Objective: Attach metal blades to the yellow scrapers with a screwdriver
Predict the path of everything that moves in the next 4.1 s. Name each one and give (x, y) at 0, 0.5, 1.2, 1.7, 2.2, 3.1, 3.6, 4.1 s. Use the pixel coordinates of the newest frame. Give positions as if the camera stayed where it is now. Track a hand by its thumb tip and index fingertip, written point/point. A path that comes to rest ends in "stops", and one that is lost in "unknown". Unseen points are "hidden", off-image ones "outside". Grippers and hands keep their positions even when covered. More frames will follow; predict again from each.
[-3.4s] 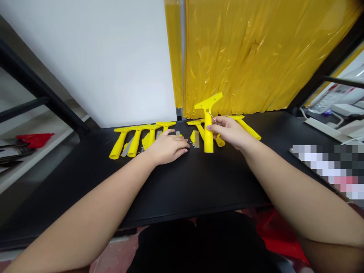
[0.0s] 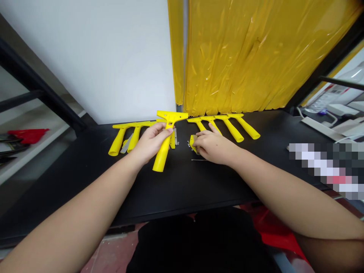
yellow scraper: (166, 140) (170, 144) (168, 143) (167, 143) (173, 136) (174, 137) (178, 139) (179, 139)
metal blade: hidden hidden (192, 141) (191, 140) (206, 120) (201, 134) (199, 137) (199, 138)
yellow clamp plate: (193, 142) (193, 143) (190, 145) (191, 146) (205, 146) stops
left hand: (174, 130)/(175, 130) (180, 136)/(178, 137) (180, 139)/(175, 131) (178, 137)/(174, 129) (173, 140)/(187, 133) (174, 142)/(189, 137) (179, 143)/(191, 140) (179, 144)/(193, 140)
right hand: (200, 147)/(198, 153) (196, 146)/(199, 146) (198, 144)/(199, 147) (200, 148)/(196, 145) (204, 124)/(208, 125) (201, 131)/(202, 127) (197, 136)/(202, 125) (196, 136)/(199, 130)

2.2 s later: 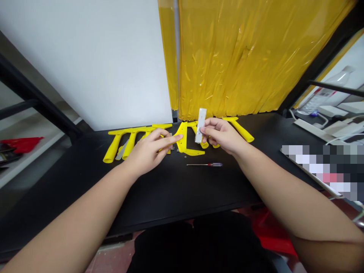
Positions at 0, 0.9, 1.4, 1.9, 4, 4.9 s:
metal blade: (200, 126) (195, 139) (193, 142) (193, 143) (185, 135) (184, 136)
yellow clamp plate: (194, 152) (194, 152) (194, 152) (194, 152) (194, 152) (201, 135)
left hand: (168, 146)/(181, 139) (169, 148)/(184, 143) (174, 149)/(186, 145) (174, 149)/(188, 146) (165, 146)/(182, 139) (165, 146)/(183, 139)
right hand: (198, 130)/(203, 130) (195, 137)/(196, 133) (190, 142)/(197, 130) (190, 142)/(194, 135) (285, 155)/(297, 142) (193, 149)/(192, 149)

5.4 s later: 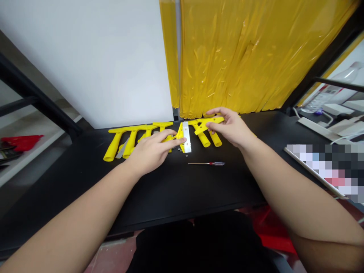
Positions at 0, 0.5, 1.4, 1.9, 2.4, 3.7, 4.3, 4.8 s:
yellow scraper: (169, 140) (174, 143) (180, 142) (170, 132) (168, 133) (174, 140) (176, 142) (182, 148)
metal blade: (187, 137) (191, 141) (198, 142) (184, 128) (182, 127) (190, 137) (191, 140) (197, 151)
yellow clamp plate: (208, 124) (196, 140) (193, 143) (179, 129) (177, 129) (186, 137) (187, 140) (192, 149)
left hand: (169, 146)/(185, 140) (174, 147)/(188, 145) (177, 149)/(190, 144) (166, 139)/(176, 133) (164, 138)/(174, 131) (170, 144)/(182, 142) (172, 146)/(184, 143) (176, 151)/(189, 148)
right hand: (204, 126)/(207, 116) (192, 141)/(198, 134) (188, 140)/(196, 138) (193, 144)/(192, 146) (183, 154)/(176, 155) (202, 154)/(196, 155) (199, 140)/(201, 140) (194, 138)/(196, 140)

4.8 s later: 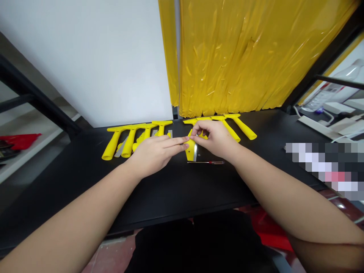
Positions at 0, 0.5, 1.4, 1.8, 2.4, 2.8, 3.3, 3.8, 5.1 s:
yellow scraper: (181, 147) (184, 149) (187, 153) (173, 139) (173, 138) (176, 138) (176, 138) (181, 143) (160, 146)
metal blade: (196, 150) (199, 150) (203, 154) (189, 136) (190, 137) (193, 133) (193, 133) (196, 138) (171, 114)
yellow clamp plate: (191, 148) (193, 148) (198, 153) (184, 136) (185, 137) (188, 135) (189, 135) (191, 141) hidden
left hand: (174, 150)/(188, 147) (175, 151)/(190, 149) (179, 155)/(192, 154) (168, 143)/(180, 141) (169, 143)/(180, 142) (172, 144)/(184, 140) (173, 144)/(185, 140) (174, 151)/(190, 144) (168, 134)/(162, 122)
right hand: (193, 137)/(195, 139) (191, 139)/(196, 131) (195, 144)/(196, 137) (202, 149)/(202, 149) (196, 141)/(196, 142) (185, 147)/(190, 145) (186, 146)/(196, 133) (190, 153)/(189, 137) (195, 149)/(194, 154)

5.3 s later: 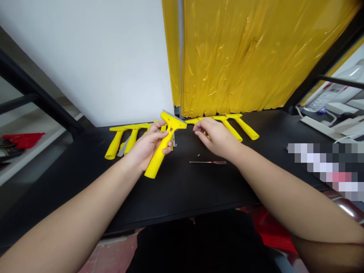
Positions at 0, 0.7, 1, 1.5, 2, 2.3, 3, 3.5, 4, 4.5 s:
yellow scraper: (163, 146) (170, 150) (170, 151) (169, 153) (163, 153) (162, 152) (162, 151) (164, 149) (161, 145) (162, 144)
small screwdriver: (209, 162) (209, 162) (209, 162) (209, 162) (209, 162) (204, 151) (204, 138) (201, 130) (198, 129) (197, 129)
metal blade: (175, 116) (182, 119) (182, 120) (187, 126) (180, 125) (177, 124) (175, 123) (176, 121) (171, 116) (172, 116)
small screw: (195, 131) (193, 132) (192, 133) (189, 134) (185, 135) (183, 133) (180, 131) hidden hidden hidden
left hand: (170, 136)/(167, 123) (177, 141)/(174, 129) (177, 143)/(173, 130) (178, 147)/(173, 135) (180, 141)/(169, 132) (178, 140)/(166, 131) (176, 140)/(165, 130) (177, 139)/(164, 132) stops
right hand: (197, 134)/(195, 136) (193, 133)/(193, 131) (191, 135)/(195, 132) (189, 141)/(195, 133) (215, 163)/(216, 157) (214, 156)/(217, 155) (209, 143)/(210, 143) (205, 128)/(207, 137) (200, 126)/(203, 135) (197, 132)/(201, 132)

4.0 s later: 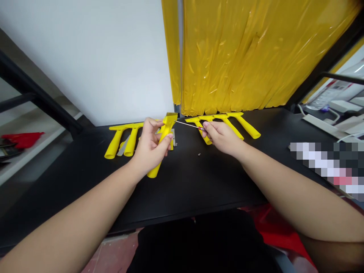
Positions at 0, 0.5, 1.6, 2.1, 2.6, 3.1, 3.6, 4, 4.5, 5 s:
yellow scraper: (162, 144) (162, 143) (164, 144) (164, 142) (164, 144) (162, 143) (158, 145) (169, 161) (173, 168) (172, 170)
small screwdriver: (199, 127) (198, 128) (199, 128) (199, 129) (200, 131) (197, 139) (200, 152) (203, 132) (200, 134) (202, 137)
metal blade: (172, 114) (172, 114) (177, 116) (178, 113) (178, 116) (174, 113) (169, 115) (194, 138) (201, 152) (204, 153)
small screw: hidden hidden hidden hidden hidden hidden (176, 123) (197, 150) (200, 159) (203, 161)
small screw: (199, 154) (199, 154) (199, 154) (199, 154) (199, 154) (198, 149) (197, 144) (195, 139) hidden hidden
left hand: (177, 137)/(161, 129) (176, 139)/(161, 130) (177, 141)/(165, 131) (176, 142)/(166, 133) (177, 143)/(165, 134) (176, 139)/(159, 130) (170, 131)/(160, 123) (187, 150)/(184, 141) (193, 158)/(189, 149) (195, 161)/(192, 153)
right hand: (201, 125)/(204, 134) (198, 131)/(202, 131) (199, 130)/(203, 135) (198, 126)/(207, 139) (198, 130)/(211, 141) (197, 144)/(200, 152) (203, 157)/(202, 160) (195, 140)/(195, 137) (190, 150)/(196, 142) (193, 152)/(196, 144)

